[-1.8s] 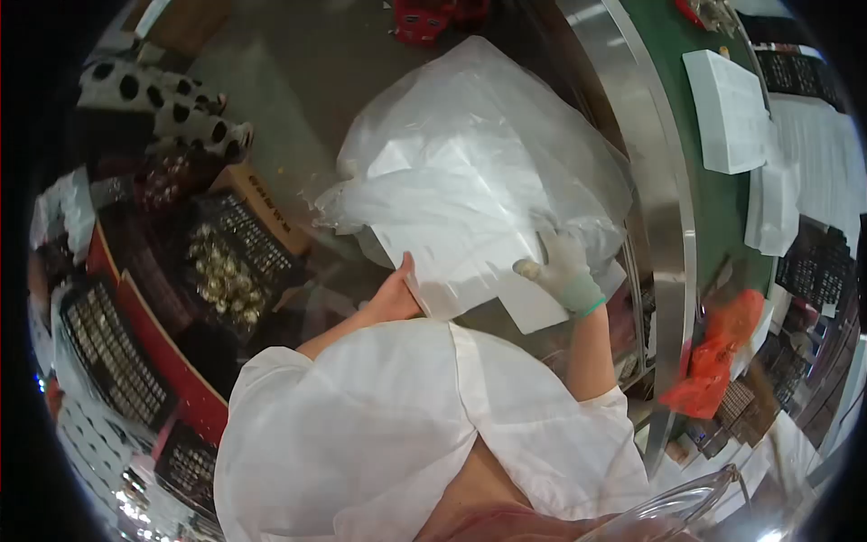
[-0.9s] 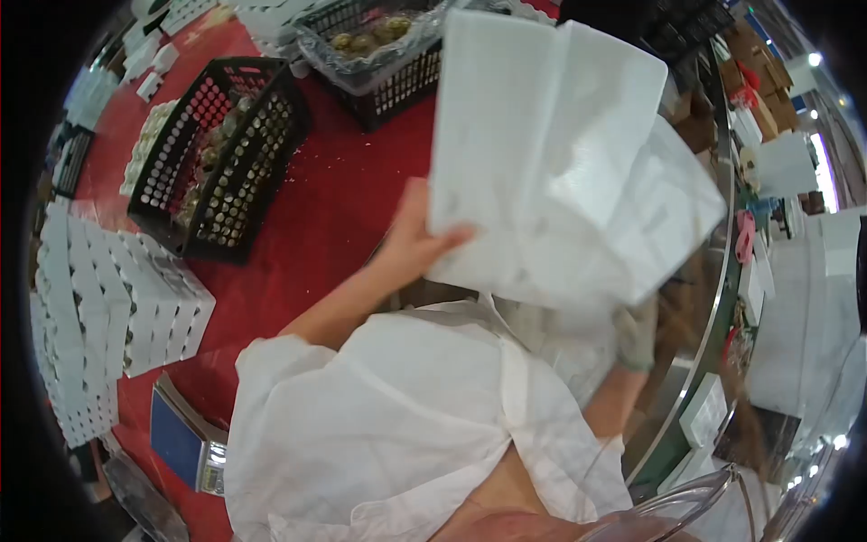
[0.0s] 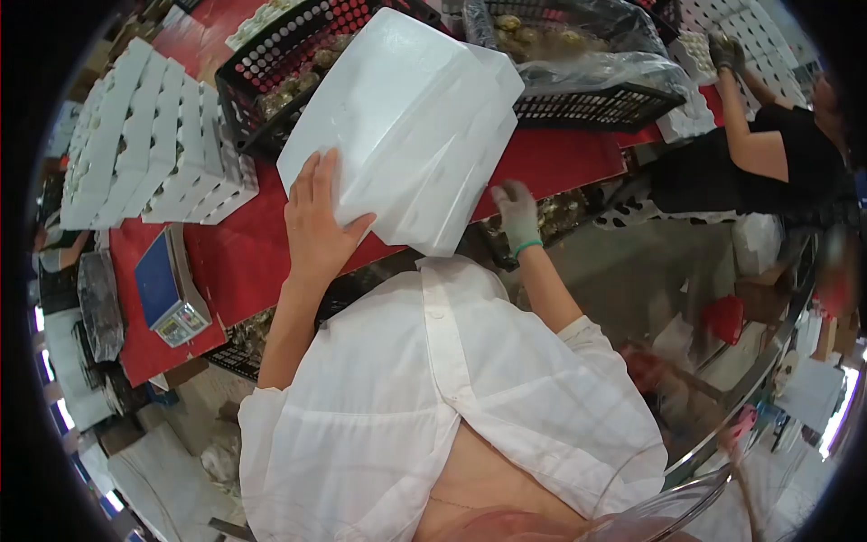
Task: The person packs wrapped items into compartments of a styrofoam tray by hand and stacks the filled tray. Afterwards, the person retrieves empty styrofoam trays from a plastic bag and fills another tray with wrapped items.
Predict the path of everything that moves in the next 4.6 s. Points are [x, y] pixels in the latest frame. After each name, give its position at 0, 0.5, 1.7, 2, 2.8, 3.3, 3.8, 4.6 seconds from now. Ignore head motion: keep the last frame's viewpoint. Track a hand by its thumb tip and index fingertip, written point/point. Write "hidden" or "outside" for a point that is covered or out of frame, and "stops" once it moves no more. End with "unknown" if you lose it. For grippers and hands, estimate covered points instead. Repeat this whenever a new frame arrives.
white styrofoam compartment tray: [413, 146] [393, 182] [278, 279] [280, 270] [277, 233] stops
white styrofoam compartment tray: [454, 152] [307, 242] [307, 242] [307, 242] [307, 242] hidden hidden [352, 167]
white styrofoam compartment tray: [467, 190] [426, 236] stops
white styrofoam lid: [363, 108] [337, 142] [238, 252] [237, 248] [169, 212] [388, 162] [388, 184] [223, 262]
white styrofoam lid: [488, 75] [463, 117] [463, 117] [463, 117] [463, 117] [463, 117] [441, 90] [192, 164]
white styrofoam lid: [458, 179] [431, 223] stops
left hand: [367, 218]/[332, 153] [338, 241]/[312, 196] [263, 288]/[249, 263] [262, 281]/[249, 259] [143, 245]/[136, 234] [359, 135]/[357, 118] [354, 149]/[340, 138] [187, 284]/[191, 274]
right hand: [493, 188]/[497, 182] [417, 152]/[450, 85] [299, 276]/[296, 237] [289, 265]/[294, 251] [332, 255]/[329, 236] [421, 199]/[453, 185] [431, 203]/[454, 191] [377, 220]/[359, 182]

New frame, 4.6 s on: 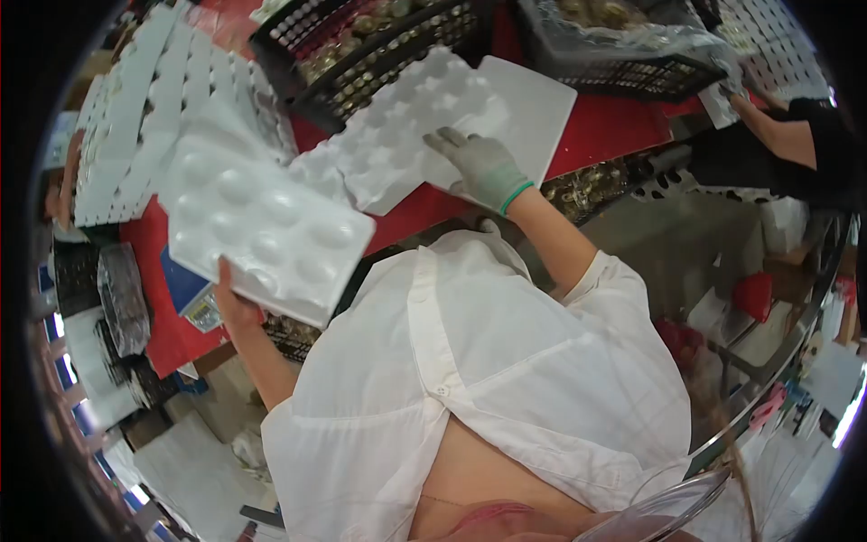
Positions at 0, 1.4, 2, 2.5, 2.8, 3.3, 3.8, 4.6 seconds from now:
white styrofoam compartment tray: [406, 129] [286, 202] stops
white styrofoam compartment tray: [477, 206] [477, 206] [540, 119] [517, 130] [498, 139] [455, 161] [420, 244] hidden
white styrofoam lid: [268, 230] [385, 196] [459, 177] [459, 161] [464, 114] [339, 226] [295, 279] [292, 432]
white styrofoam lid: [224, 135] [343, 79] [439, 87] [392, 74] [421, 8] [267, 137] [273, 268] [306, 398]
white styrofoam lid: [526, 115] [503, 138] [508, 89] [475, 62] outside [218, 169] hidden hidden
left hand: [227, 256]/[230, 247] [310, 185]/[317, 178] [430, 158]/[428, 157] [421, 156]/[421, 155] [418, 146]/[404, 119] [346, 286]/[321, 270] [315, 346]/[298, 327] [339, 454]/[339, 448]
right hand: [453, 175]/[433, 135] [528, 173]/[538, 178] [537, 168]/[546, 167] [542, 151]/[535, 136] [515, 167]/[510, 147] [446, 187]/[424, 142] [397, 268]/[388, 232] [309, 420]/[303, 409]

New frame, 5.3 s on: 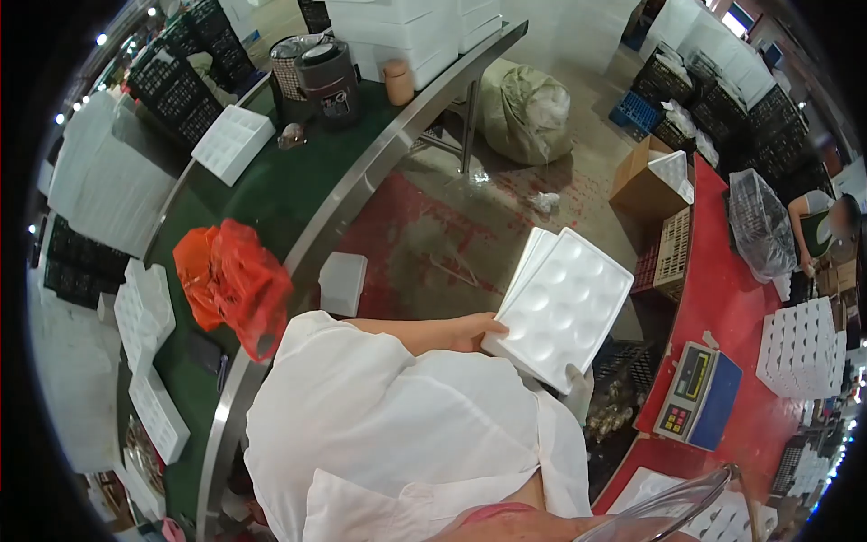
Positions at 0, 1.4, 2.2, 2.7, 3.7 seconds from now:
white styrofoam lid: [562, 309] [684, 125] [695, 160] [693, 161] hidden
white styrofoam lid: [534, 264] [680, 112] [700, 154] hidden hidden
white styrofoam lid: [523, 260] [678, 106] [701, 149] hidden hidden
left hand: [508, 331]/[510, 325] [664, 126]/[660, 112] [687, 153]/[686, 143] [641, 182]/[640, 185] [804, 277]/[804, 282]
right hand: [571, 369]/[575, 349] [674, 294]/[678, 291] [678, 255]/[679, 263] [656, 231]/[647, 237] [487, 327]/[480, 327]

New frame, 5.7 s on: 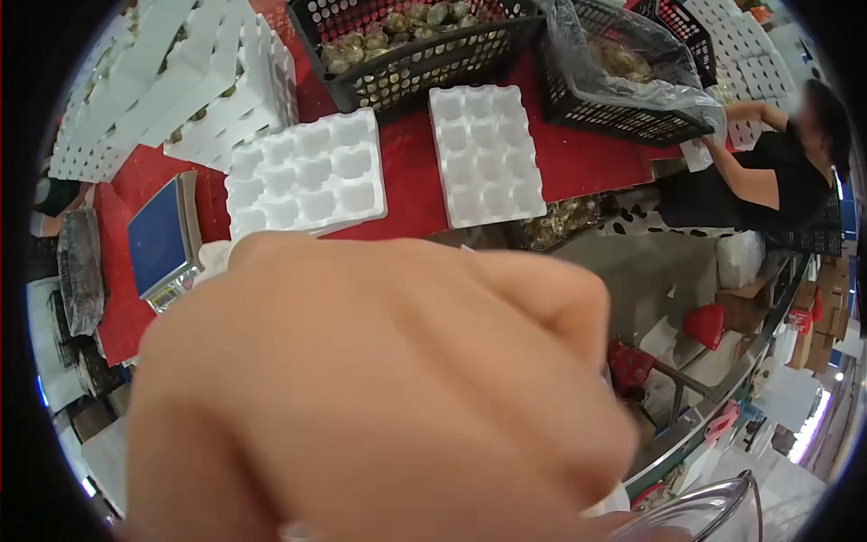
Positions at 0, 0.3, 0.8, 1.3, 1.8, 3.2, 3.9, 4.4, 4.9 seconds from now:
white styrofoam compartment tray: [485, 154] [485, 154] [493, 162] [454, 136] [461, 141] stops
plastic-wrapped egg-shaped item: hidden hidden hidden hidden [425, 30] [494, 80] [579, 134] hidden hidden
right hand: [527, 311]/[530, 299] [551, 223]/[555, 205] [548, 144]/[537, 130] [483, 26]/[478, 14] [438, 38]/[441, 34] [505, 101]/[483, 70] [590, 152]/[580, 130] [599, 219]/[598, 215] [619, 207]/[616, 206]

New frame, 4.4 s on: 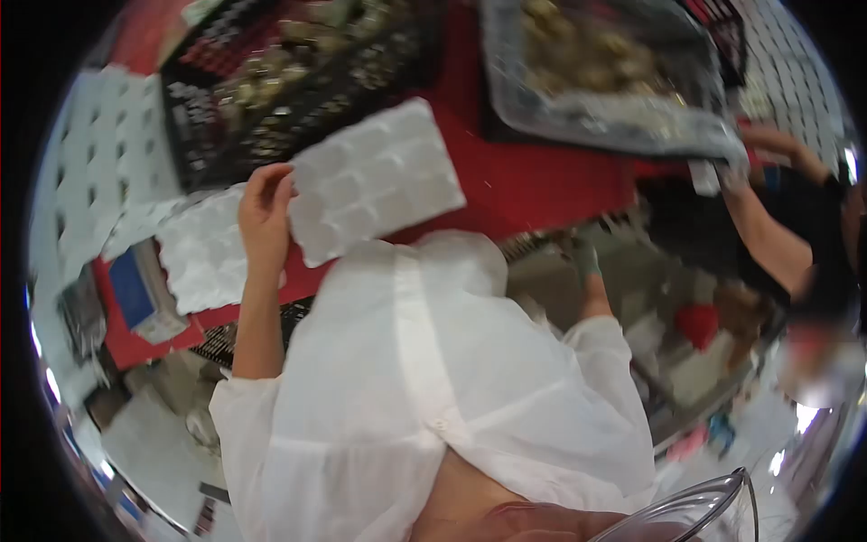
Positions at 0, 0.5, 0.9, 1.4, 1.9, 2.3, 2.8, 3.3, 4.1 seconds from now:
plastic-wrapped egg-shaped item: hidden hidden [281, 78] [262, 127] [301, 239] [313, 259] [324, 210] [340, 197] [294, 179]
left hand: [285, 178]/[287, 169] [272, 93]/[274, 64] [278, 71]/[280, 65] [207, 114]/[206, 121] [264, 236]/[258, 233] [283, 239]/[291, 250] [283, 190]/[302, 185] [307, 212]/[316, 200] [310, 215]/[285, 194]
right hand: [563, 241]/[565, 233] [580, 242]/[579, 237] [556, 263]/[552, 248] [317, 162]/[304, 121] [299, 267]/[285, 228] [313, 299]/[293, 262] [312, 251]/[288, 210] [332, 214]/[321, 181] [302, 180]/[294, 167]

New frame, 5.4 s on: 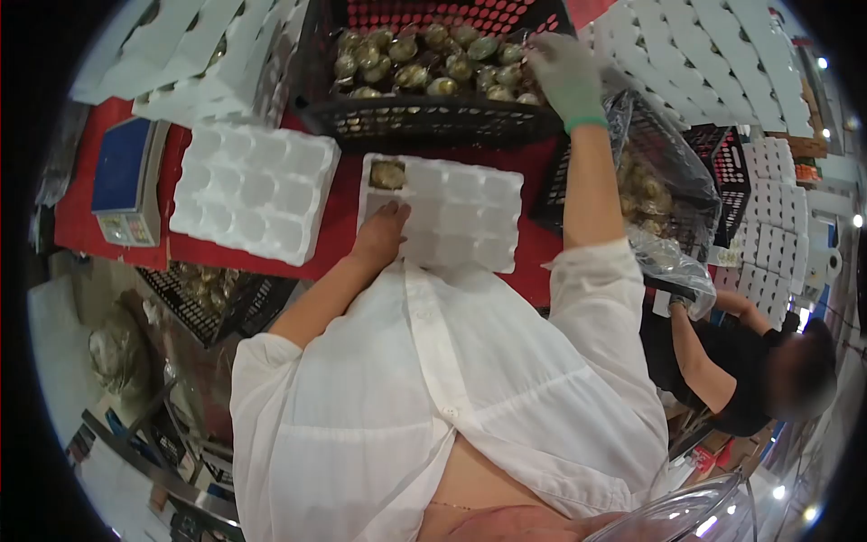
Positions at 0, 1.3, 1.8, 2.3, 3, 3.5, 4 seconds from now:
plastic-wrapped egg-shaped item: hidden [408, 30] [386, 140] [445, 188] [439, 224] [448, 240] [474, 208]
left hand: [401, 242]/[405, 213] [402, 238]/[406, 207] [376, 145]/[375, 119] [420, 177]/[409, 161] [421, 195]/[419, 197] [438, 228]/[438, 217] [456, 207]/[456, 190]
right hand: [521, 57]/[523, 48] [422, 41]/[418, 22] [426, 146]/[442, 74] [436, 216]/[445, 168] [434, 257]/[437, 207] [441, 259]/[453, 229] [472, 220]/[482, 196]

